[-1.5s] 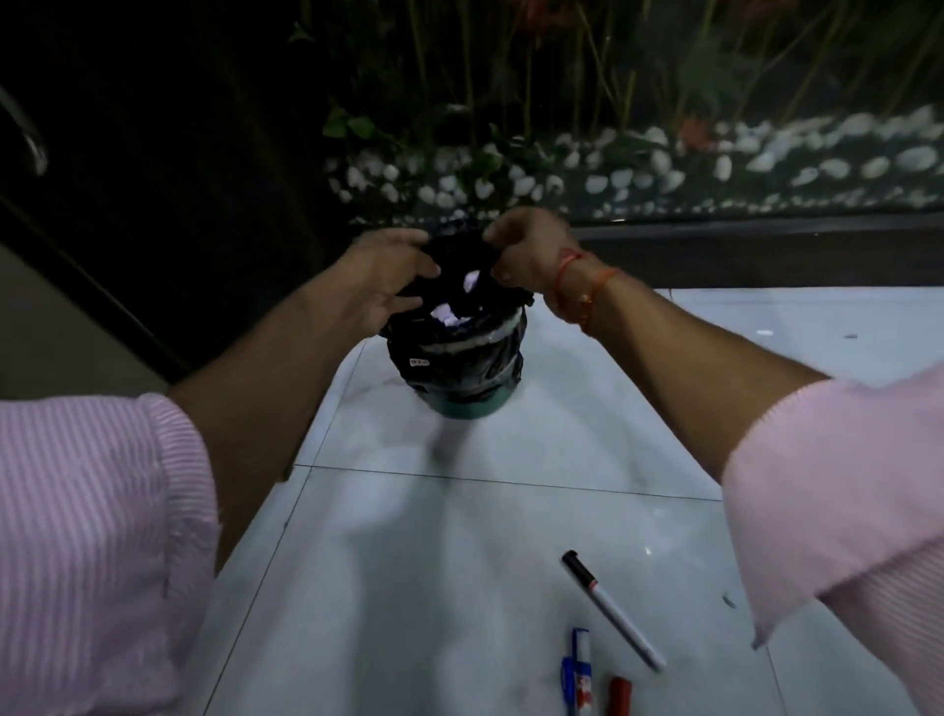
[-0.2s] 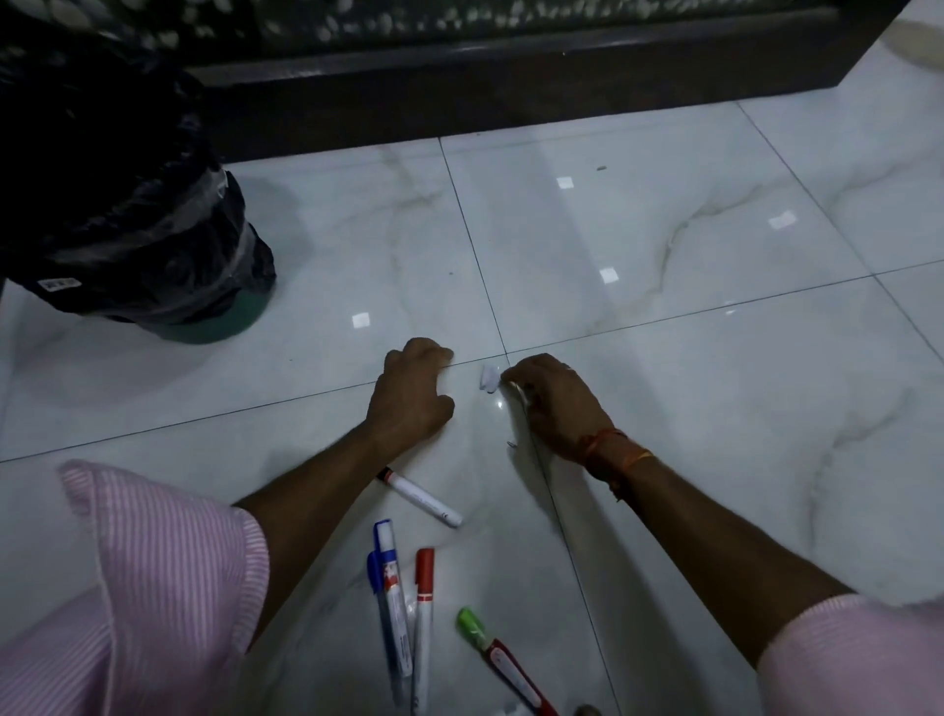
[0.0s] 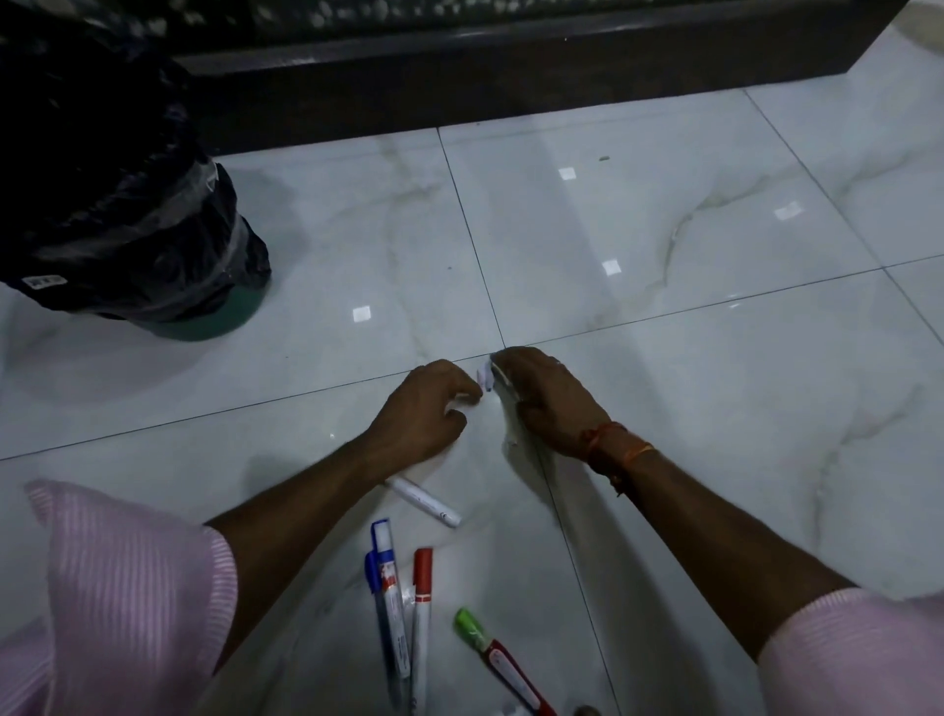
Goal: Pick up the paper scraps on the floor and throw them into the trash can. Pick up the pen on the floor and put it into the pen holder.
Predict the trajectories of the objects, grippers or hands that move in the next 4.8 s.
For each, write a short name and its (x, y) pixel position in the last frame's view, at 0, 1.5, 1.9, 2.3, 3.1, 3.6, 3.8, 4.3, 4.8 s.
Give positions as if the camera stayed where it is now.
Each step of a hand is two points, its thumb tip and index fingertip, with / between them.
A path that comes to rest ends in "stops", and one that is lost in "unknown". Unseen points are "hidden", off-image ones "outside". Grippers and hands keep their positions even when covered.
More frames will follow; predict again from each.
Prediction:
small crumpled paper scrap: (485, 376) (129, 183) hidden hidden hidden hidden hidden hidden hidden
left hand: (451, 421)/(475, 401) (245, 486)/(209, 442) (242, 484)/(201, 429) (247, 486)/(205, 423) outside unknown
right hand: (531, 406)/(499, 380) (85, 200)/(48, 189) (29, 140)/(6, 110) (229, 340)/(210, 321) (227, 686)/(255, 577) unknown

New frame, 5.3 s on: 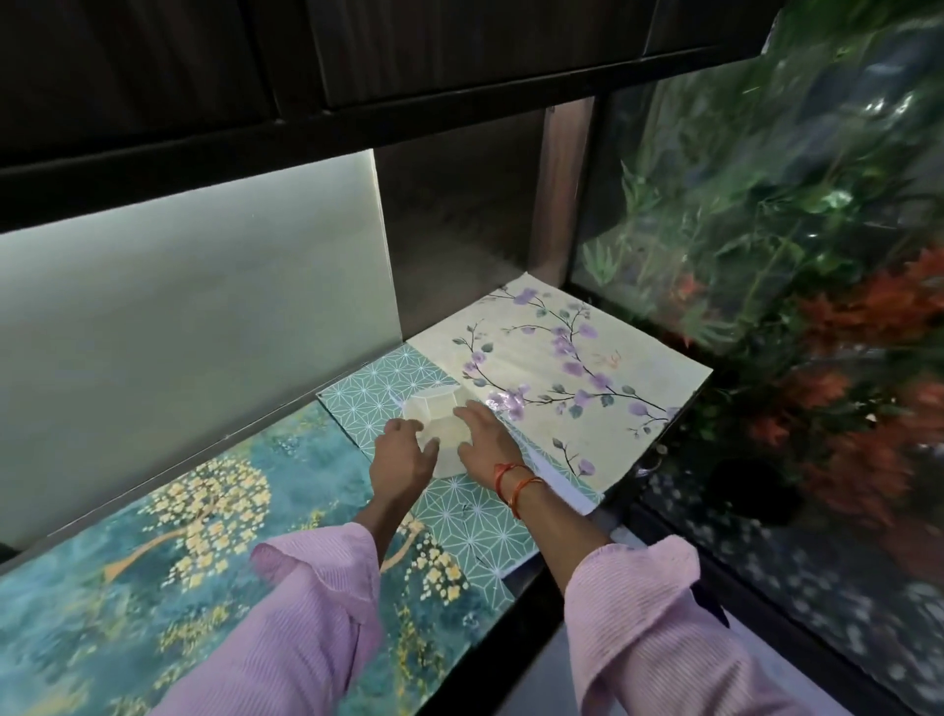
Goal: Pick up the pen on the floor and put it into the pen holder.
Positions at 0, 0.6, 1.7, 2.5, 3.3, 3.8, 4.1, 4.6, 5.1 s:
cream pen holder: (440, 425) (502, 448) outside outside outside outside outside outside outside
left hand: (435, 439)/(419, 429) (484, 468)/(484, 460) outside outside outside outside outside outside outside
right hand: (467, 446)/(459, 411) (520, 473)/(532, 433) outside outside outside outside outside outside outside

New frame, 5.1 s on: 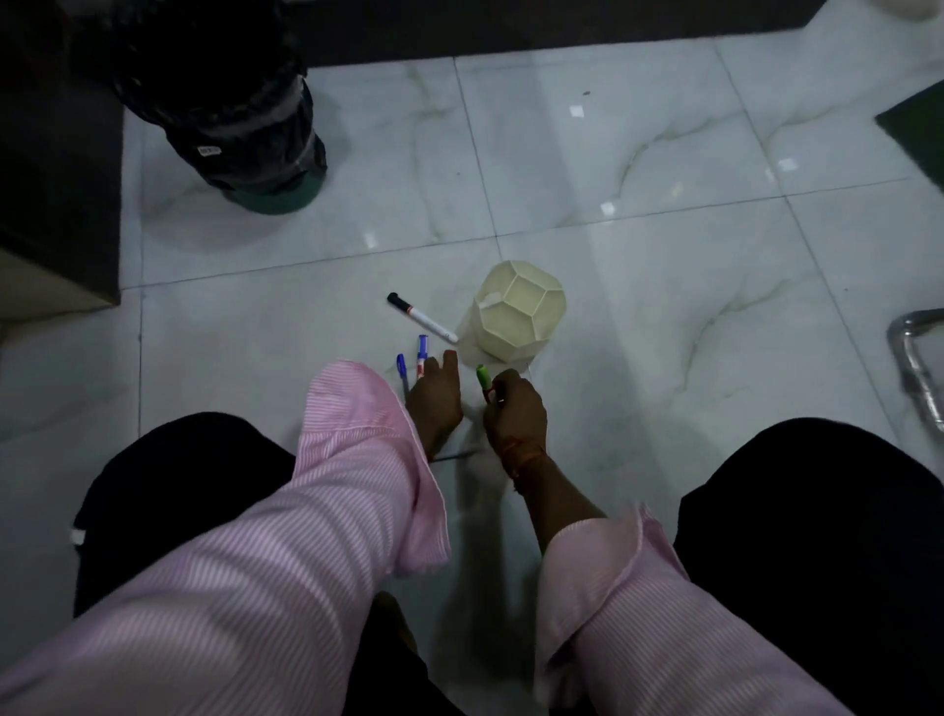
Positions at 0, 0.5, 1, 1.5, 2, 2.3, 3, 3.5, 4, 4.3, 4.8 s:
white marker with black cap: (423, 319) (423, 319) (423, 319) (423, 319) (423, 319) (423, 319) (423, 319) (423, 319) (423, 319) (423, 319) (431, 348)
white marker with blue cap: (422, 362) (422, 362) (422, 362) (422, 362) (422, 362) (432, 378) (474, 259) (488, 253) (503, 246) stops
blue ballpoint pen: (403, 378) (403, 378) (403, 378) (403, 378) (403, 378) (403, 378) (403, 378) (403, 378) (403, 378) (403, 378) (416, 411)
white marker with red cap: (450, 352) (480, 287) (537, 233) (532, 278) stops
white marker with red cap: (454, 456) (454, 456) (454, 456) (454, 456) (454, 456) (437, 457) (532, 275) (522, 264) (508, 250) stops
red pen with green cap: (487, 384) (539, 282) (566, 257) (548, 272) (531, 288) stops
left hand: (450, 393)/(450, 355) (487, 317)/(482, 292) (528, 247)/(530, 234) (491, 271)/(505, 249) (426, 346)/(436, 333) (432, 375)/(423, 364) (484, 276)/(472, 265) (496, 299)/(484, 280) (479, 326)/(487, 304) (420, 304)/(423, 296) (399, 379)/(396, 369)
right hand: (495, 393)/(492, 395) (525, 309)/(534, 287) (548, 276)/(555, 257) (536, 295)/(541, 276) (450, 379)/(443, 373) (465, 454)/(461, 437) (508, 292)/(519, 290) (535, 329)/(548, 312) (519, 335)/(507, 333) (491, 345)/(482, 330) (453, 375)/(452, 370)

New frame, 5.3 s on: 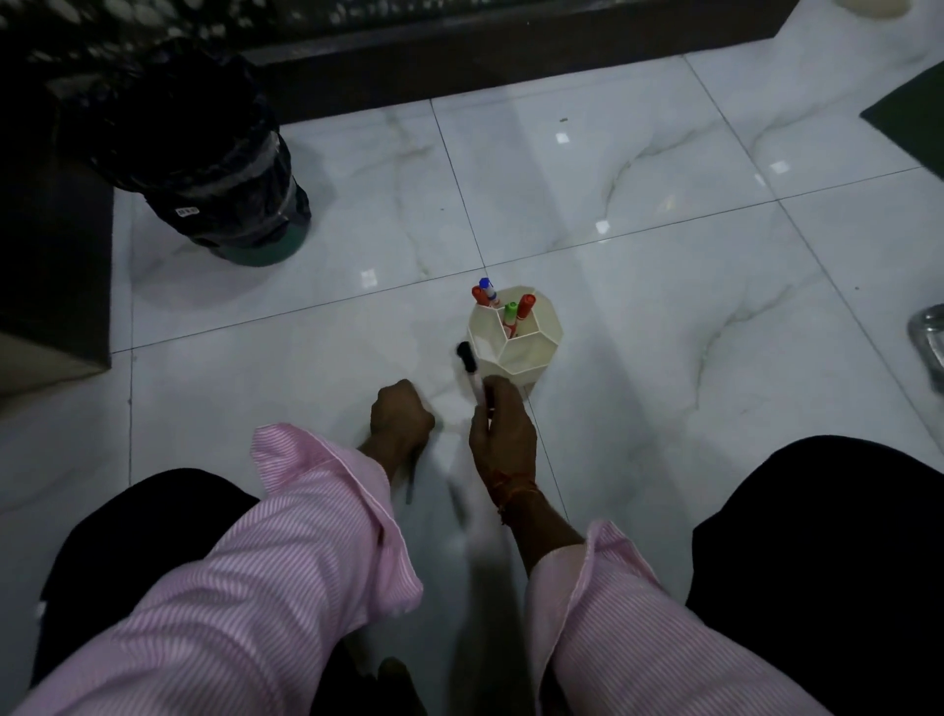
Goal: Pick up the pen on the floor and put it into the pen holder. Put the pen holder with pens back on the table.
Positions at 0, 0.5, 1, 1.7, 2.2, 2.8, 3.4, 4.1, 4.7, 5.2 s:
cream pen holder: (513, 335) (513, 335) (513, 335) (452, 341) (452, 341) (455, 333) (454, 334) (453, 332) (387, 282) hidden
white marker with black cap: (474, 375) (531, 354) (398, 335) stops
blue ballpoint pen: (411, 466) (485, 309) (413, 306) stops
slim black pen: (397, 545) (397, 545) (397, 545) (403, 538) (454, 444) (444, 352) (484, 342) (463, 338) stops
left hand: (426, 421)/(413, 407) (475, 295)/(463, 278) (437, 411)/(408, 406) (444, 483)/(413, 464) (444, 405)/(439, 400) (395, 356)/(398, 357) (420, 346)/(410, 338) (424, 339)/(409, 331) (351, 325)/(327, 315) unknown
right hand: (479, 407)/(481, 387) (516, 361)/(531, 344) (530, 364)/(560, 342) (493, 398)/(489, 405) (463, 429)/(455, 432) (446, 361)/(458, 348) (492, 323)/(496, 330) (477, 355)/(496, 324) (414, 288)/(447, 257) unknown

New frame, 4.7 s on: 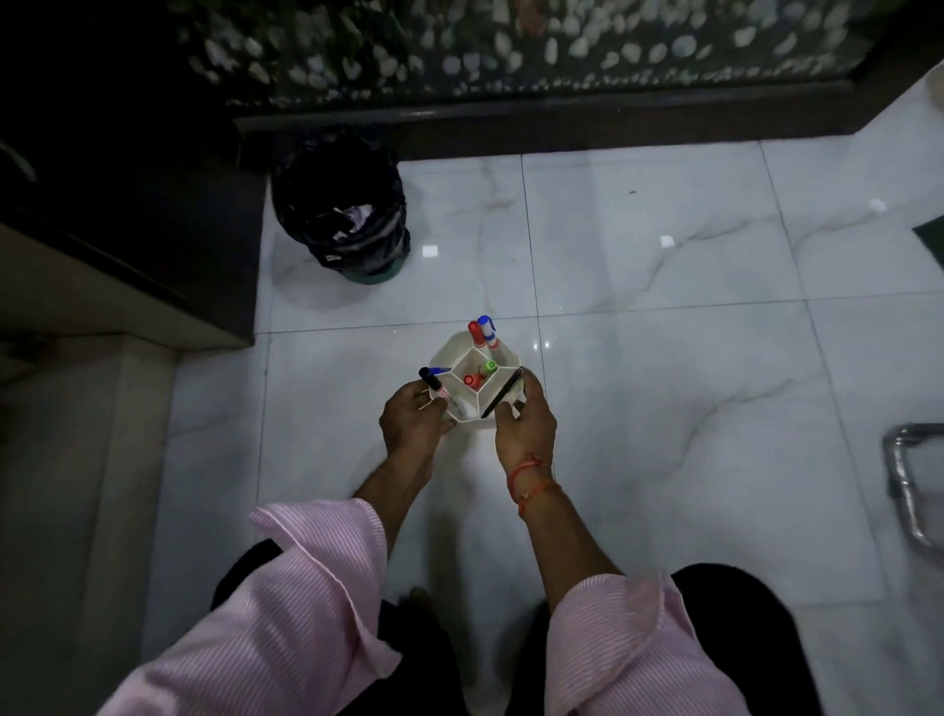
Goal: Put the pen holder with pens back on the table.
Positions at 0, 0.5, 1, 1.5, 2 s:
cream pen holder: (475, 378) (303, 330) hidden hidden hidden
left hand: (449, 396)/(435, 383) (223, 423)/(192, 380) unknown
right hand: (491, 393)/(512, 371) (384, 388)/(441, 273) unknown

